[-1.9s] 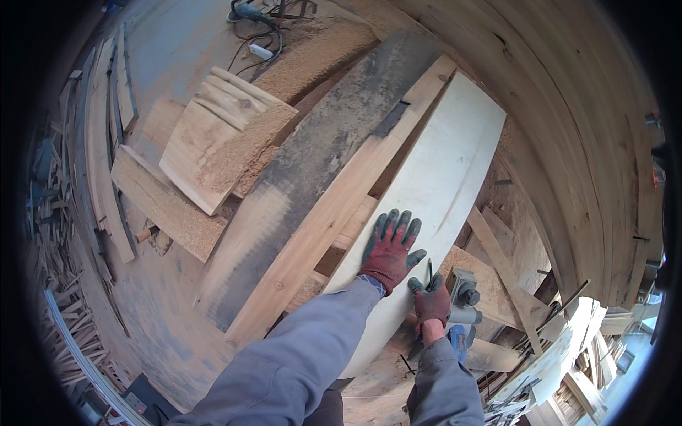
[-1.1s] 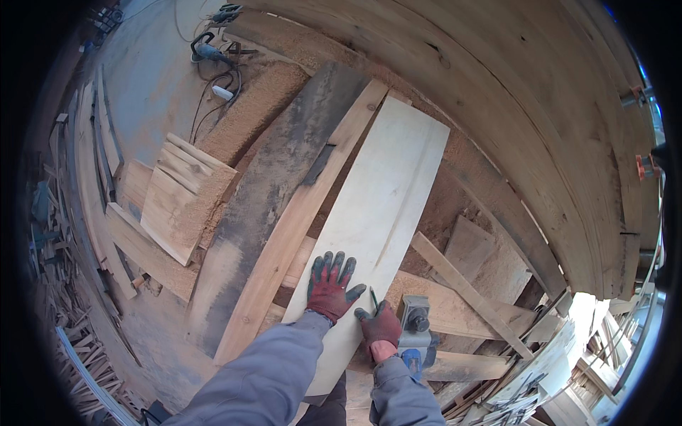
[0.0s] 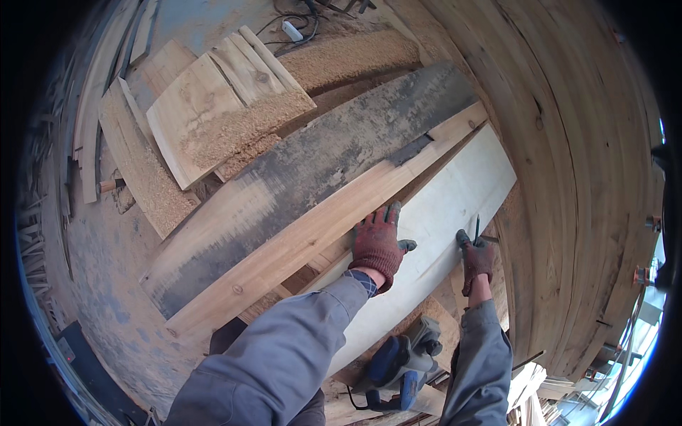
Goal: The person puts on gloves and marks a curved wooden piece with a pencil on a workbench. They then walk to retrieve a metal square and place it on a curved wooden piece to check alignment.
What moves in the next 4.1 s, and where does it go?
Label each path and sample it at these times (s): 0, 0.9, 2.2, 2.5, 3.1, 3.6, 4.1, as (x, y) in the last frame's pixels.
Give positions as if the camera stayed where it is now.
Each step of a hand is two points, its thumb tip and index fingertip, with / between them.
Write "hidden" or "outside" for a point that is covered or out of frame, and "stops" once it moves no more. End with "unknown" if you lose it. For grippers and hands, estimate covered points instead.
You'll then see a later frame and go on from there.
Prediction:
pale curved plywood template: (416, 247) (425, 229) (433, 216) (432, 218) (434, 220) (436, 218) (442, 215)
green pencil: (476, 229) (508, 222) (493, 138) (498, 148) (510, 186) (504, 198) (511, 185)
left hand: (408, 248)/(391, 207) (426, 254)/(424, 220) (410, 260)/(405, 227) (411, 259)/(406, 226) (406, 266)/(398, 237) (399, 275)/(399, 239) (404, 270)/(402, 237)
right hand: (459, 233)/(467, 248) (507, 224)/(502, 218) (490, 159)/(488, 141) (495, 164)/(494, 150) (491, 184)/(507, 178) (488, 188)/(508, 189) (494, 184)/(509, 178)

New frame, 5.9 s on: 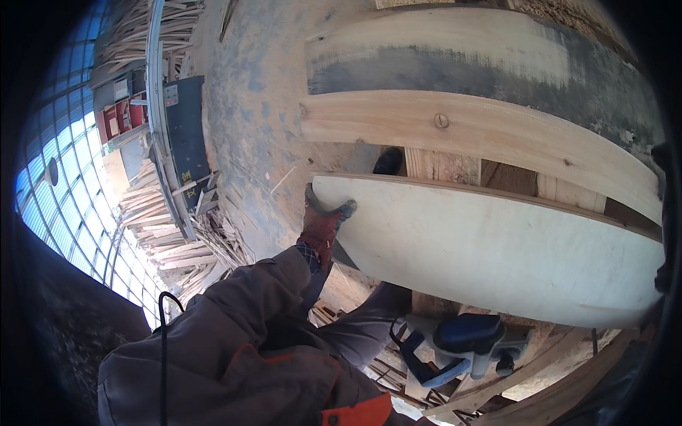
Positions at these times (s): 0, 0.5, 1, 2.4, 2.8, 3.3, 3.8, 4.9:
pale curved plywood template: (501, 250) (504, 254) (527, 260) (638, 296) (639, 297) (613, 269) (639, 299) (478, 235)
left hand: (347, 208)/(327, 187) (344, 205)/(335, 186) (354, 205)/(328, 179) (601, 294)/(627, 268) (598, 294)/(625, 269) (595, 293)/(621, 267) (602, 297)/(630, 273) (464, 311)/(475, 277)

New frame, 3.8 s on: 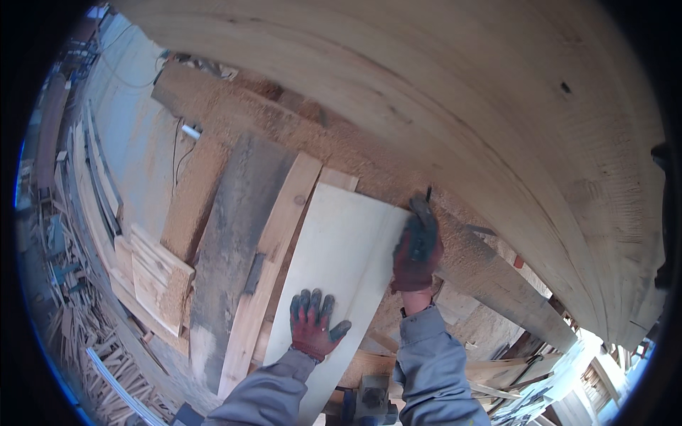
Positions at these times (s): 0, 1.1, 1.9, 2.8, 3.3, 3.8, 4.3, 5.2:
pale curved plywood template: (330, 309) (325, 356) (303, 372) (315, 359) (312, 366) (311, 357) (308, 350) (327, 319)
green pencil: (427, 198) hidden hidden hidden hidden hidden (348, 288) (384, 187)
left hand: (348, 323)/(330, 297) (312, 411)/(295, 400) outside (266, 396)/(261, 388) (265, 398)/(262, 392) (266, 403)/(257, 396) (281, 371)/(254, 359) (251, 335)/(222, 316)
right hand: (405, 223)/(420, 200) (332, 267)/(352, 240) (334, 367)/(352, 351) (382, 333)/(378, 314) (376, 341)/(367, 325) (366, 336)/(386, 332) (328, 302)/(340, 281) (357, 204)/(379, 176)

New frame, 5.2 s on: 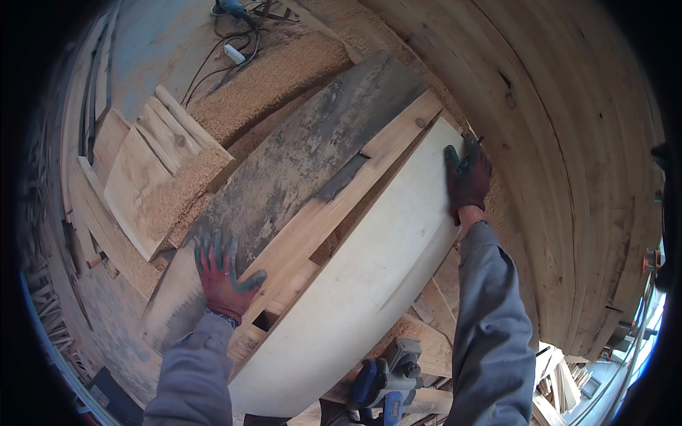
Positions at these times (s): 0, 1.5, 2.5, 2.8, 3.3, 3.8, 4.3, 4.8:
pale curved plywood template: (360, 272) (378, 255) (372, 240) (367, 247) stops
green pencil: (475, 145) hidden (445, 128) (448, 126) (468, 155) (487, 164) (396, 279) (285, 379)
left hand: (262, 278)/(228, 244) (401, 273)/(394, 239) (389, 281)/(380, 249) (387, 281)/(378, 250) (385, 281)/(372, 249) (387, 280)/(377, 247) (390, 274)/(390, 236) (398, 263)/(398, 227)
right hand: (447, 152)/(471, 136) (463, 159)/(483, 146) (454, 125)/(443, 123) (451, 122)/(441, 121) (470, 146)/(463, 156) (492, 158)/(481, 161) (504, 240)/(506, 226) (275, 397)/(277, 379)

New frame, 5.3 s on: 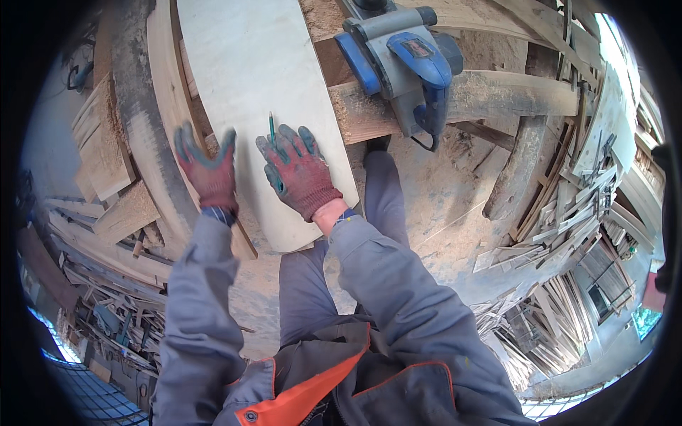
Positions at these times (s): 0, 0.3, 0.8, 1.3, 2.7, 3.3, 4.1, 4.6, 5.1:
pale curved plywood template: (256, 64) (269, 85) (270, 89) (261, 74) (269, 70) stops
green pencil: (272, 128) (376, 178) hidden hidden (334, 240) (285, 258) (263, 256) (264, 260) (306, 246)
left hand: (234, 138)/(189, 125) (277, 220)/(242, 213) (280, 208)/(264, 208) (283, 208)/(245, 202) (259, 173)/(267, 116) (268, 174)/(270, 112) stops
right hand: (272, 169)/(264, 139) (351, 195)/(371, 174) (345, 192)/(361, 170) (353, 193)/(363, 171) (325, 242)/(339, 230) (273, 260)/(288, 253) (251, 256)/(269, 251) (257, 260)/(268, 254) (309, 246)/(306, 241)

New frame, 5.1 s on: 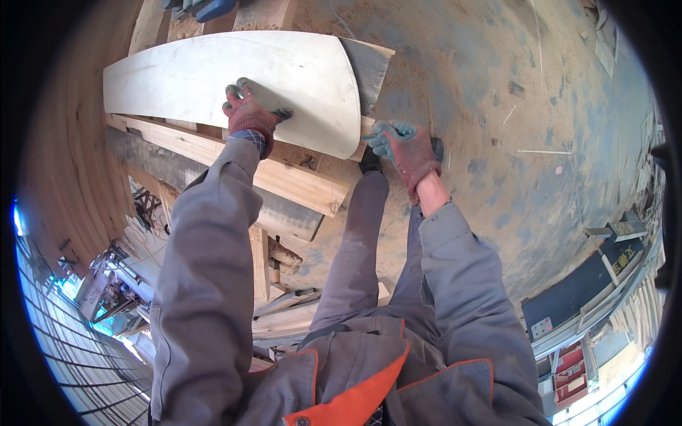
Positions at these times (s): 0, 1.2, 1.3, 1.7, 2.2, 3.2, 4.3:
pale curved plywood template: (229, 75) (229, 75) (229, 75) (229, 75) (229, 75) (229, 75) (201, 75)
green pencil: (378, 135) (373, 126) (378, 144) (455, 222) hidden hidden hidden
left hand: (290, 114)/(242, 83) (289, 118)/(240, 85) (289, 118)/(239, 86) (290, 114)/(250, 90) (363, 269)/(342, 255) (338, 177)/(321, 171) (309, 146)/(326, 146)
right hand: (380, 132)/(375, 131) (363, 134)/(373, 119) (368, 150)/(376, 139) (450, 223)/(451, 214) (519, 235)/(516, 233) (488, 91)/(487, 84) (331, 33)/(345, 32)

